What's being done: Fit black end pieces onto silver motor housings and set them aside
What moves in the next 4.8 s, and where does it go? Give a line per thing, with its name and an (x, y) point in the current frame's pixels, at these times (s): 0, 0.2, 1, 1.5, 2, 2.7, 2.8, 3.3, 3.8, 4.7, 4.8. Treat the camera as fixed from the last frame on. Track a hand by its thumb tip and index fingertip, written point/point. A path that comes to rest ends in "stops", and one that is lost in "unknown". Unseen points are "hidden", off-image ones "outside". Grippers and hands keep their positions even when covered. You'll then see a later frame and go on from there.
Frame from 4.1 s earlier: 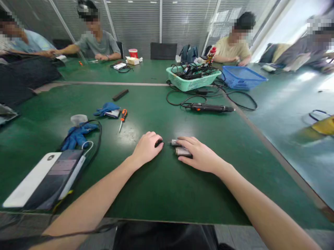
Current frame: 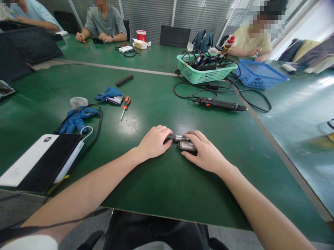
large silver motor housing: (188, 147) (188, 146) (184, 157) (183, 156) (183, 155) (186, 152) (186, 152) (186, 152) (187, 151) stops
black end piece: (168, 139) (169, 141) (169, 144) (169, 144) (169, 149) (171, 150) stops
left hand: (171, 140)/(171, 138) (171, 143)/(173, 139) (173, 146)/(179, 131) (173, 147)/(179, 132) (171, 149)/(173, 149) (176, 152)/(174, 150) stops
right hand: (186, 152)/(183, 138) (186, 152)/(185, 142) (182, 162)/(178, 157) (182, 162)/(177, 153) (181, 159)/(176, 153) (180, 155)/(177, 148) (181, 155)/(178, 148) (181, 154)/(178, 149) (183, 154)/(179, 148) (185, 154)/(182, 148) (185, 154)/(182, 148)

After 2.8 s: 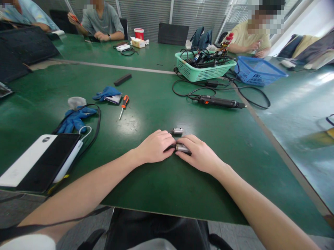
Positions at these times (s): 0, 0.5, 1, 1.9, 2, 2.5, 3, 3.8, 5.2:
large silver motor housing: (183, 149) (183, 149) (185, 148) (187, 148) (187, 148) (187, 149) (186, 149) (185, 149) (244, 131)
black end piece: (170, 147) (170, 147) (171, 147) (171, 146) (171, 146) (171, 147) (172, 146) (172, 146) (164, 137)
left hand: (174, 149)/(172, 147) (174, 149)/(172, 148) (174, 149)/(172, 148) (174, 148)/(172, 147) (174, 147)/(172, 147) (174, 147)/(172, 147) (176, 148)/(173, 147) (177, 147)/(174, 148) (167, 137)/(165, 139)
right hand: (179, 152)/(176, 146) (179, 152)/(176, 146) (181, 152)/(177, 146) (183, 151)/(180, 145) (183, 151)/(180, 145) (183, 152)/(180, 144) (180, 150)/(178, 147) (179, 149)/(178, 149) (237, 132)/(237, 133)

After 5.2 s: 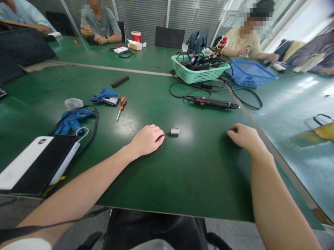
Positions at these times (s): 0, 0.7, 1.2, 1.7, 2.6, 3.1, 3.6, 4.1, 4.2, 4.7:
large silver motor housing: (236, 131) (241, 140) stops
small silver motor housing with black end: (174, 132) (174, 132) (178, 139) (178, 148) (179, 149) stops
black end piece: (160, 137) (161, 138) (163, 139) (167, 148) stops
left hand: (164, 137)/(162, 139) (164, 138)/(163, 138) (166, 140)/(165, 140) (172, 150)/(169, 148) stops
right hand: (230, 131)/(230, 133) (184, 134)/(180, 125) (179, 142)/(172, 136) (175, 152)/(173, 147) (175, 152)/(174, 148) (176, 151)/(174, 147) (176, 151)/(175, 147) (177, 151)/(176, 147) stops

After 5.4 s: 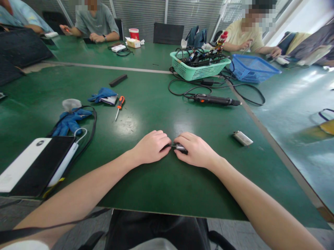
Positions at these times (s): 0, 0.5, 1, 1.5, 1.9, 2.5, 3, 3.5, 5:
small silver motor housing with black end: (180, 147) (180, 147) (181, 147) (181, 147) (181, 147) (179, 147) (175, 147) (177, 146) (217, 124)
right hand: (178, 150)/(175, 146) (178, 150)/(175, 146) (179, 150)/(175, 146) (179, 150)/(175, 146) (178, 150)/(175, 145) (175, 150)/(174, 146) (173, 147)/(172, 148) (174, 147)/(173, 147) (218, 126)/(216, 123)

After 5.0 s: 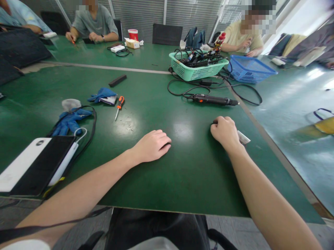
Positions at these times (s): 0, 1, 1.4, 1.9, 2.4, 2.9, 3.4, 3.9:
large silver motor housing: (242, 138) (242, 138) (224, 136) (202, 135) (182, 133) (176, 135) (180, 135) (178, 133)
small silver motor housing with black end: (216, 123) (213, 121) (216, 125) (220, 129) (180, 137) (173, 142) (173, 145) (174, 146)
right hand: (216, 125)/(214, 122) (216, 124)/(211, 120) (215, 122)/(226, 123) (219, 131)/(225, 131) (183, 140)/(181, 135) (176, 146)/(173, 137) (185, 140)/(181, 134) (183, 138)/(178, 129)

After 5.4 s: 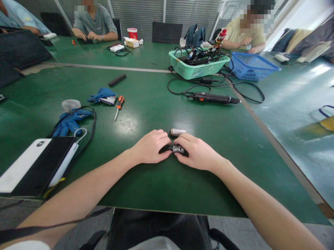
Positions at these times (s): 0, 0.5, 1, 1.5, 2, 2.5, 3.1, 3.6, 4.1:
right hand: (179, 153)/(175, 147) (176, 153)/(173, 146) (186, 134)/(178, 135) (186, 135)/(178, 137) (182, 138)/(179, 138) (187, 133)/(183, 135) (184, 138)/(184, 140) (187, 137)/(181, 133) (189, 134)/(185, 130)

